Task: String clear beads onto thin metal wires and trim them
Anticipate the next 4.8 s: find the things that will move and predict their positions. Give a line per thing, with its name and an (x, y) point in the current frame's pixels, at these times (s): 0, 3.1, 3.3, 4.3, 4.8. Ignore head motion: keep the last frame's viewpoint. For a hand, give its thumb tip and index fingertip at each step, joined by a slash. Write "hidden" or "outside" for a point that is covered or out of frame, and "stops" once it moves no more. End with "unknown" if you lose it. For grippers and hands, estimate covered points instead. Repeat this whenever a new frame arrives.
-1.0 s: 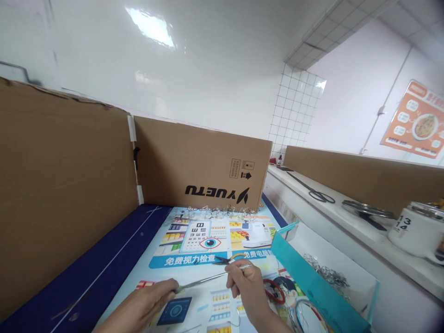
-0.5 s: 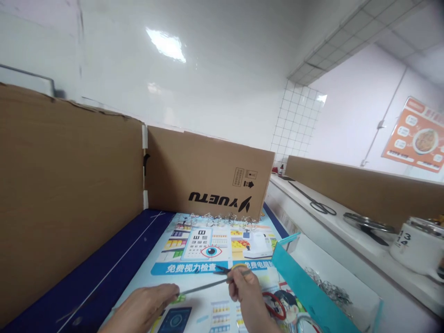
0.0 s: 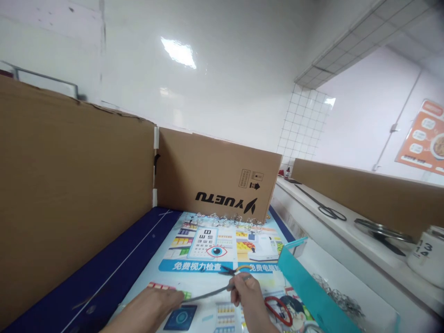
bundle of thin metal wires: (198, 297) (186, 293) stops
right hand: (238, 274)/(232, 284) (228, 290)/(223, 286) (229, 289)/(224, 285) (226, 290)/(223, 291) (225, 290)/(226, 296)

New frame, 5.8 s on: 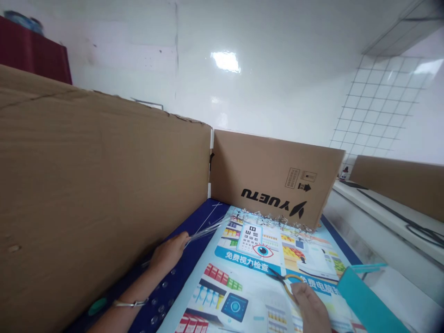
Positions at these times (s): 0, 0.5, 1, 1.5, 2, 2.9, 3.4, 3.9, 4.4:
bundle of thin metal wires: (187, 240) (187, 243) (183, 255) stops
single thin metal wire: hidden hidden (254, 281) (253, 288) (260, 287) (257, 296) (266, 316) (266, 320) (267, 321)
left hand: (188, 239)/(188, 243) (188, 247)/(188, 249) (224, 272)/(226, 274) (224, 275)/(221, 280) (238, 284)/(235, 289) (229, 288)/(236, 286) (253, 301)/(251, 299) (257, 308)/(252, 306) (257, 309)/(253, 308)
right hand: (296, 287)/(294, 291) (291, 292)/(291, 299) (290, 299)/(291, 306) (287, 309)/(284, 313) (292, 319)/(281, 314) (286, 311)/(282, 311) (286, 318)/(286, 315) (281, 322)/(281, 323) (281, 325)/(281, 324)

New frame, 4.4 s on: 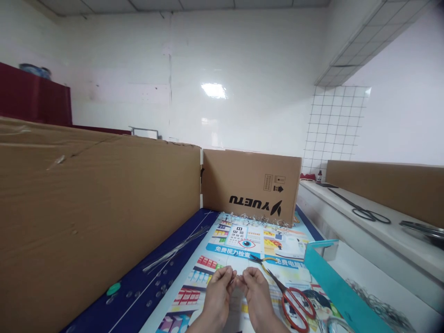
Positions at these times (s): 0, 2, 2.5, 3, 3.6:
single thin metal wire: (239, 275) hidden hidden hidden (245, 268)
left hand: (233, 270)/(230, 270) (170, 246)/(170, 242) (166, 244)/(165, 242) unknown

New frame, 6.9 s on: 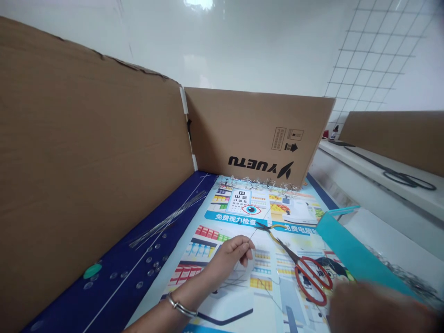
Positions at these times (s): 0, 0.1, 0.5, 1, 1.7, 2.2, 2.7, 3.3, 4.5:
single thin metal wire: (253, 236) (251, 236) (250, 240) (261, 250) (258, 257) (243, 243) (241, 242) (243, 242) (239, 238)
left hand: (250, 243)/(254, 249) (249, 242)/(254, 247) (251, 246)/(254, 258) (255, 264)/(260, 267) (256, 273)/(257, 271) (245, 251)/(248, 251) (241, 252)/(244, 251) (243, 254)/(247, 256) (239, 254)/(244, 255)

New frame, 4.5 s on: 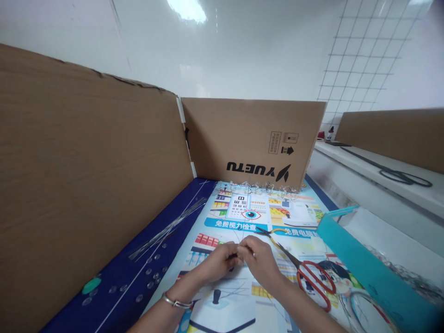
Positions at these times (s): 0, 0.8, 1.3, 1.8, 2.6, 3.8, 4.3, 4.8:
single thin metal wire: (239, 244) (252, 248) (254, 246) (255, 255) (259, 267) (267, 288) (270, 287) (271, 275)
right hand: (244, 248)/(242, 253) (262, 228)/(260, 233) (264, 227)/(264, 232) (271, 228)/(270, 233) (267, 257)/(266, 264) (273, 289)/(272, 288) (279, 286)/(274, 289) (317, 292)/(309, 279)

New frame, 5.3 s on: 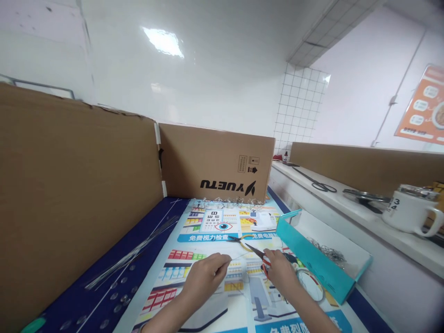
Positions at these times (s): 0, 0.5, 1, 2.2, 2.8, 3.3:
single thin metal wire: (236, 258) (228, 249) (224, 247) hidden hidden hidden
red-handled scissors: (268, 261) (258, 269) (237, 268) (236, 273) (232, 282) (230, 280)
left hand: (225, 262)/(233, 262) (220, 254)/(228, 251) (220, 253)/(227, 255) (221, 260)/(225, 266) (217, 267)/(220, 275) (215, 270)/(216, 276)
right hand: (275, 266)/(266, 251) (254, 270)/(254, 257) (232, 270)/(232, 271) (228, 273)/(231, 280) (227, 293)/(234, 289) (224, 294)/(231, 293)

